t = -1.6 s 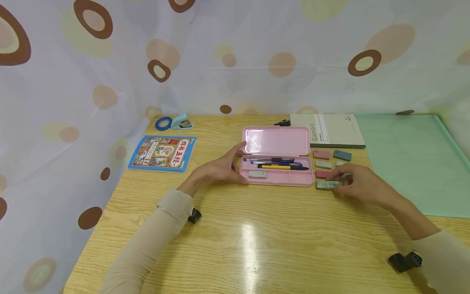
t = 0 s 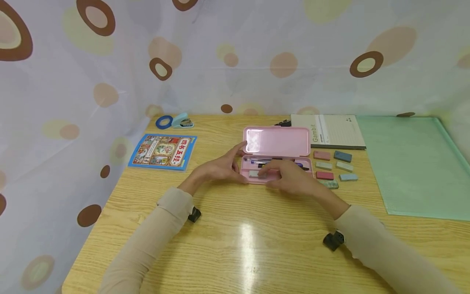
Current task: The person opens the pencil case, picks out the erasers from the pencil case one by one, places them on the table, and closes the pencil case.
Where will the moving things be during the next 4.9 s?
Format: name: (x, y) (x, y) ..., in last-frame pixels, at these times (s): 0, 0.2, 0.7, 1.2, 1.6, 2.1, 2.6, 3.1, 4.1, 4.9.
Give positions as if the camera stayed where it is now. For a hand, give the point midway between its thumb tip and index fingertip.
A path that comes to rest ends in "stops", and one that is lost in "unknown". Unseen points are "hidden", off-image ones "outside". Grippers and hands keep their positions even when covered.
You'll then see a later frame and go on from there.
white eraser: (257, 174) (258, 175) (257, 175) (257, 176) (270, 170) (323, 164) (352, 181) (353, 188) stops
left hand: (253, 159) (253, 159) (253, 159) (253, 159) (253, 159) (253, 159) (253, 159) (253, 159) (251, 159) (252, 169)
right hand: (267, 179) (267, 179) (267, 175) (267, 173) (280, 168) (327, 161) (359, 177) (359, 178) (326, 135) (312, 123)

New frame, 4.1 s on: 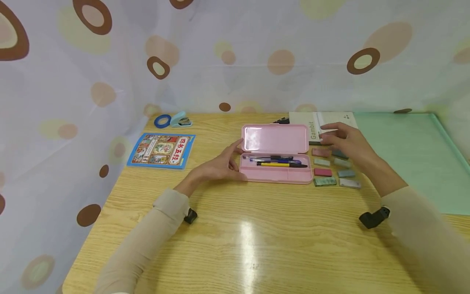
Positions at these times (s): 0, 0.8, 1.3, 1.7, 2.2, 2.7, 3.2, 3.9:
pink pencil case: (275, 158) (277, 159) (277, 166) stops
left hand: (250, 157) (251, 167) (250, 167) (251, 168) (251, 167) (250, 167) (239, 162) (187, 137)
right hand: (324, 132) (310, 120) (298, 144) (286, 170) (287, 172) (286, 173) (327, 162) (408, 140)

